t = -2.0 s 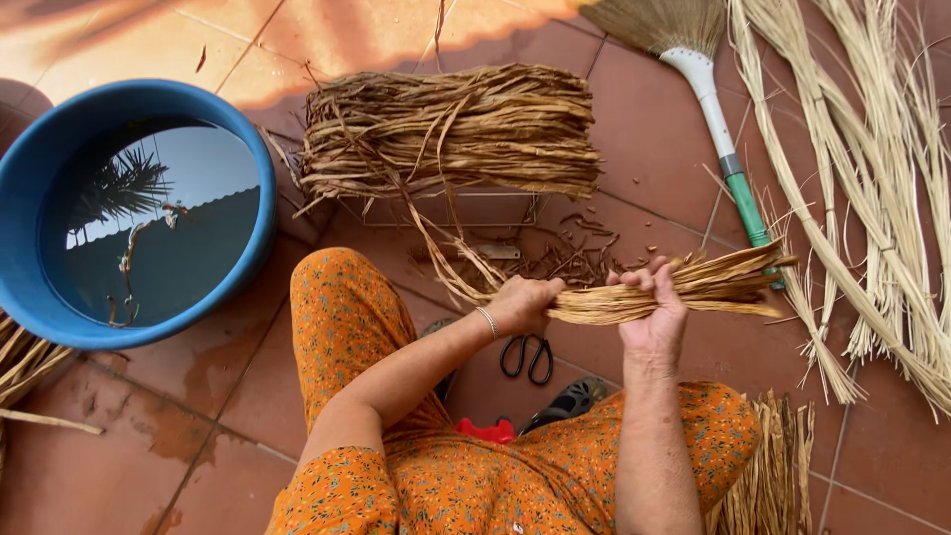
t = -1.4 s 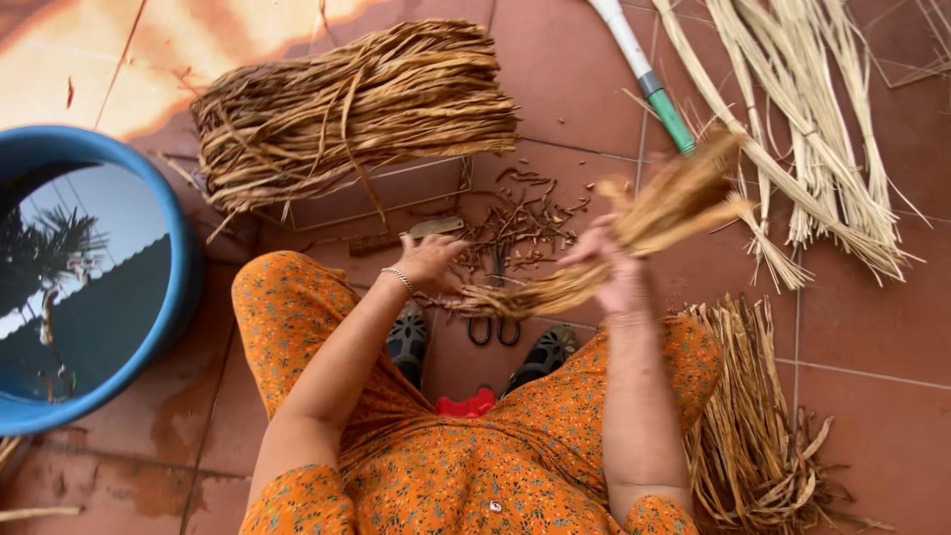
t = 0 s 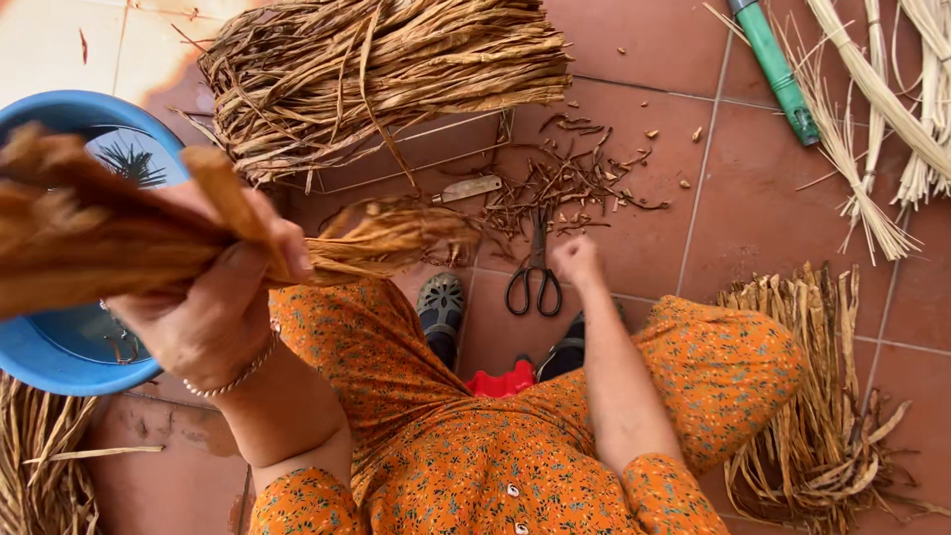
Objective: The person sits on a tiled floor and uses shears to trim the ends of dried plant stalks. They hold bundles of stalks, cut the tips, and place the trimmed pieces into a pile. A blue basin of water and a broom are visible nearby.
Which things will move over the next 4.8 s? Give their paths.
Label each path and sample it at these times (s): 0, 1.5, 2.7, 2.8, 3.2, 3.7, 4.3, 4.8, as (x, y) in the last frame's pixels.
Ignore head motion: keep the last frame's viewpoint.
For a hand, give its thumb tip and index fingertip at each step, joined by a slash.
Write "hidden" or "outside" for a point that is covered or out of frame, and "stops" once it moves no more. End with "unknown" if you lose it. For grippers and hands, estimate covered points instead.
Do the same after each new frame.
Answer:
small bunch of dried brown stalks: (208, 245) (525, 210) (529, 219) (533, 224) (541, 234) (551, 253) (525, 232) (510, 219)
black metal shears: (536, 265) (585, 285) (570, 290) (569, 289) (607, 291) (639, 279) (612, 269) (571, 282)
left hand: (277, 247)/(260, 211) (551, 219)/(553, 216) (553, 232)/(557, 230) (554, 234)/(559, 234) (559, 251)/(563, 245) (552, 275)/(567, 270) (545, 257)/(550, 250) (537, 233)/(537, 228)
right hand: (553, 248)/(564, 249) (627, 275)/(565, 263) (567, 297)/(568, 259) (569, 295)/(558, 268) (580, 294)/(590, 262) (584, 271)/(629, 247) (588, 272)/(594, 243) (576, 292)/(564, 255)

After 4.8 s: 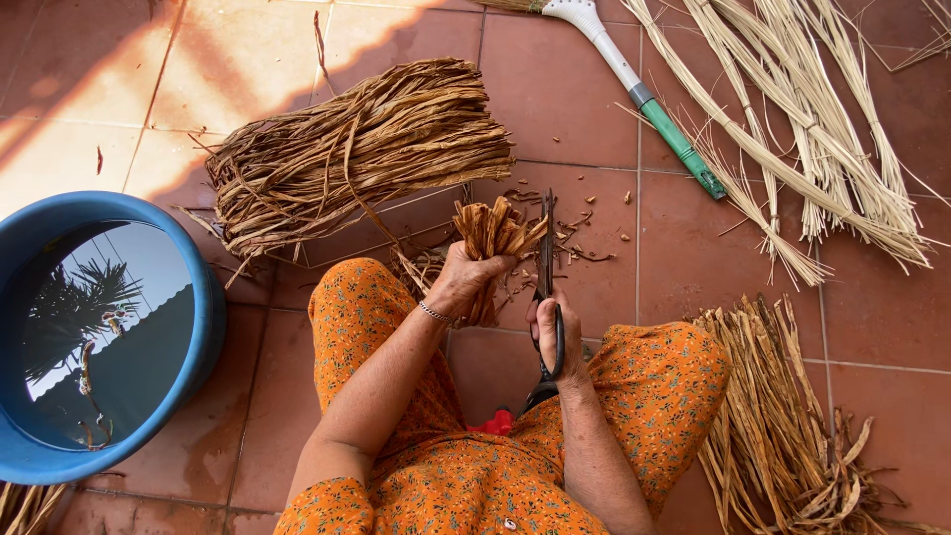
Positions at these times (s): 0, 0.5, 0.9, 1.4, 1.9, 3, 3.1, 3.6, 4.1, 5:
small bunch of dried brown stalks: (487, 250) (493, 251) (494, 245) (508, 269) (521, 273) (495, 246) (495, 249) (502, 250) (524, 256) (513, 264)
black metal shears: (545, 288) (543, 289) (548, 285) (583, 285) (597, 278) (548, 293) (548, 292) (550, 292) (586, 280) (591, 272)
left hand: (511, 259)/(511, 256) (517, 259)/(520, 262) (511, 260)/(515, 261) (518, 269)/(523, 283) (535, 280)/(538, 292) (517, 252)/(517, 251) (518, 254)/(518, 254) (525, 256)/(527, 261) (543, 275)/(537, 256) (537, 274)/(535, 271)
right hand: (550, 299)/(537, 278) (549, 299)/(530, 294) (548, 292)/(532, 298) (541, 289)/(567, 267) (553, 283)/(583, 260) (554, 308)/(543, 281) (552, 308)/(544, 281) (552, 302)/(534, 307) (540, 293)/(567, 268) (566, 277)/(576, 261)

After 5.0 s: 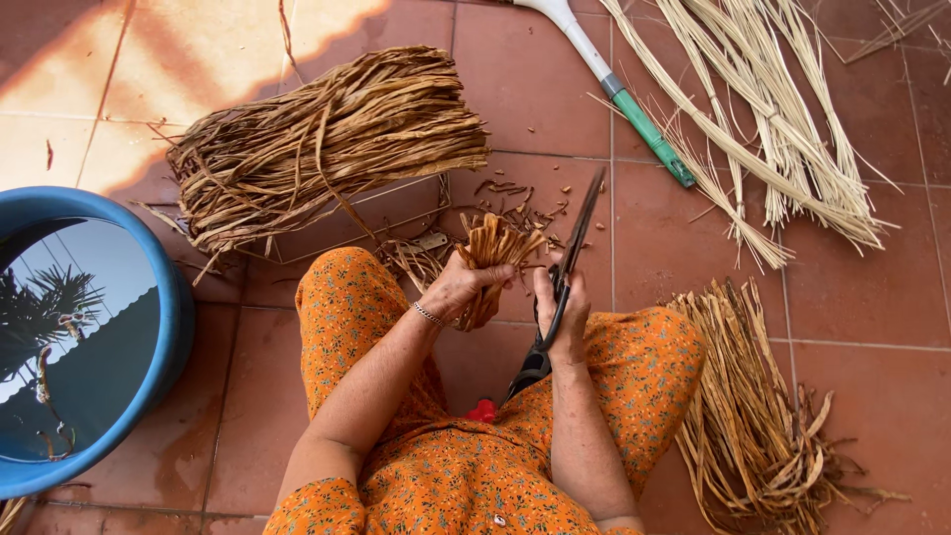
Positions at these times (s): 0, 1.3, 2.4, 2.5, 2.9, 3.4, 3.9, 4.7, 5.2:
small bunch of dried brown stalks: (490, 260) (519, 264) (476, 246) (477, 246) (477, 248) (481, 246) (502, 257) (512, 272) (506, 267)
black metal shears: (566, 267) (571, 268) (529, 282) (528, 282) (530, 282) (525, 269) (581, 262) (570, 268) (591, 266)
left hand: (514, 271)/(512, 267) (522, 284)/(526, 248) (495, 242)/(496, 241) (495, 244)/(496, 244) (495, 244)/(496, 247) (502, 236)/(499, 242) (520, 262)/(519, 259) (525, 288)/(520, 269) (528, 289)/(525, 255)
right hand: (542, 273)/(551, 257) (520, 280)/(548, 254) (528, 291)/(519, 276) (526, 291)/(520, 276) (524, 288)/(522, 284) (493, 288)/(515, 261) (535, 269)/(559, 247) (527, 275)/(554, 251) (547, 273)/(574, 251)

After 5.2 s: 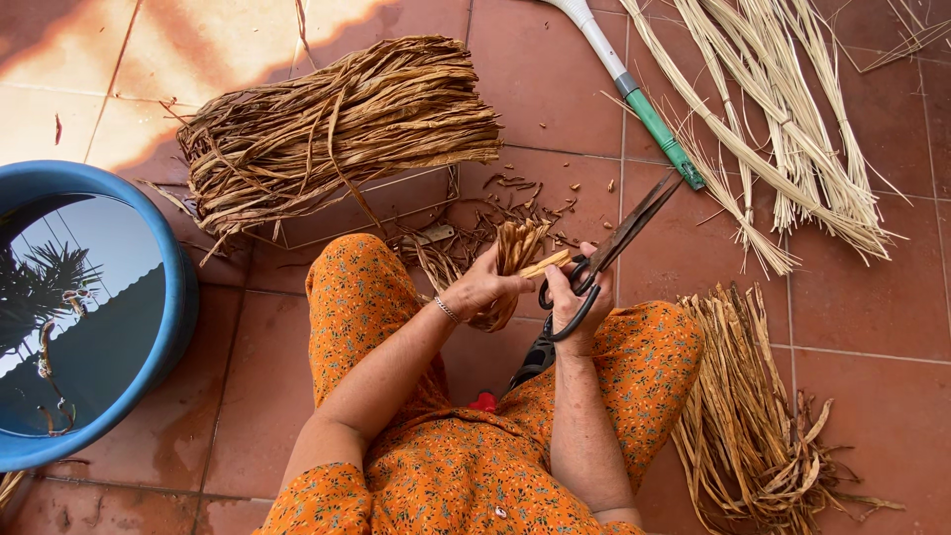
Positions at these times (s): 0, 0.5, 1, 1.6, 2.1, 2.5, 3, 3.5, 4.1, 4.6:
small bunch of dried brown stalks: (511, 262) (491, 245) (486, 236) (518, 252) (497, 259) (507, 259) (511, 260) (518, 265) (527, 290) (532, 309)
black metal shears: (597, 263) (544, 266) (534, 268) (542, 294) (554, 249) (570, 252) (555, 256) (563, 256) (582, 263) (599, 277)
left hand: (533, 285)/(531, 250) (506, 244)/(508, 242) (502, 236)/(503, 234) (536, 263)/(532, 236) (519, 287)/(521, 273) (529, 277)/(531, 265) (528, 289)/(533, 255) (532, 289)/(526, 268) (518, 321)/(532, 278) (528, 328)/(544, 312)
right hand: (553, 268)/(580, 248) (555, 270)/(530, 272) (533, 275)/(523, 276) (513, 245)/(523, 244) (522, 256)/(537, 233) (528, 267)/(551, 239) (524, 271)/(547, 240) (535, 266)/(561, 240) (557, 275)/(577, 250) (569, 294)/(581, 269)

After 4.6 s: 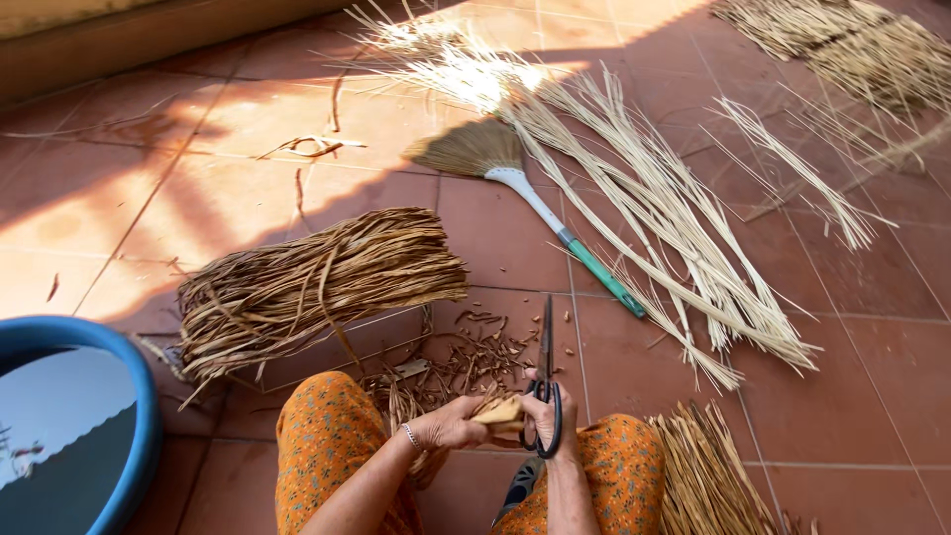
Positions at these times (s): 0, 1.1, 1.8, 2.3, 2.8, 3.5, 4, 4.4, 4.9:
small bunch of dried brown stalks: (487, 416) (454, 375) (448, 363) (448, 364) (438, 363) (442, 362) (443, 364) (451, 365) (451, 371)
black metal shears: (544, 380) (533, 368) (495, 384) (492, 386) (502, 383) (487, 387) (498, 389) (504, 384) (488, 389)
left hand: (485, 435)/(500, 419) (477, 373)/(475, 376) (466, 356)/(464, 357) (465, 355)/(464, 359) (458, 354)/(457, 350) (461, 358)/(457, 356) (465, 360)/(462, 360) (458, 362)/(471, 359) (469, 373)/(468, 363)
right hand: (519, 398)/(529, 375) (511, 373)/(518, 359) (495, 390)/(484, 383) (490, 394)/(484, 387) (501, 388)/(487, 382) (487, 394)/(478, 383) (501, 390)/(481, 394) (502, 391)/(486, 382) (472, 401)/(483, 384)

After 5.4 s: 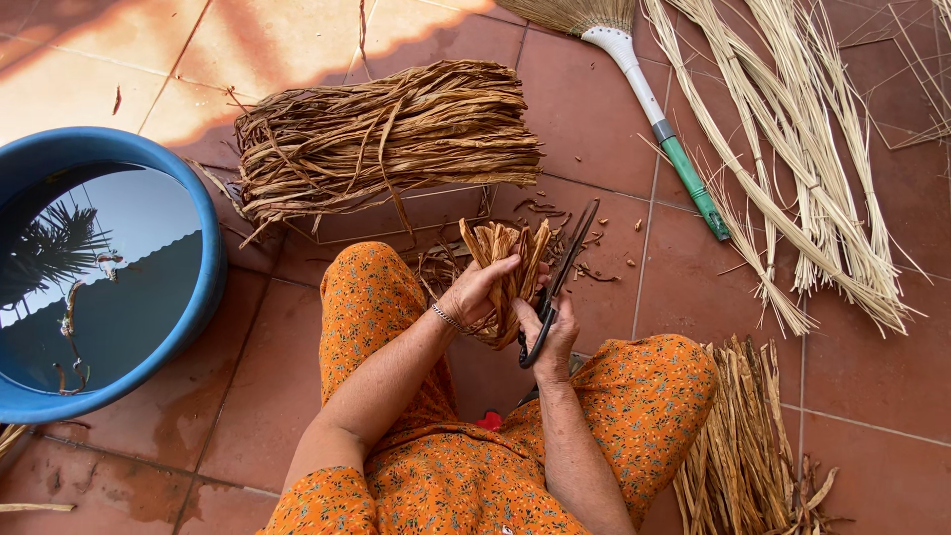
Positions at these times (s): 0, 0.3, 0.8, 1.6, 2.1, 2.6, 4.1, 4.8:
small bunch of dried brown stalks: (505, 272) (503, 272) (508, 271) (514, 282) (486, 274) (490, 265) (476, 264) (491, 269)
black metal shears: (554, 290) (556, 288) (559, 289) (563, 285) (522, 309) (527, 303) (525, 297) (519, 304)
left hand: (515, 256)/(532, 252) (516, 260)/(531, 248) (527, 273)/(540, 260) (531, 314)/(539, 256) (501, 298)/(504, 211) (506, 279)/(510, 249) (495, 256)/(497, 260) (509, 271)/(506, 246)
right hand: (519, 300)/(540, 279) (520, 300)/(537, 290) (520, 301)/(539, 284) (522, 313)/(544, 285) (511, 328)/(524, 288) (523, 322)/(522, 290) (526, 315)/(520, 292) (517, 311)/(516, 290)

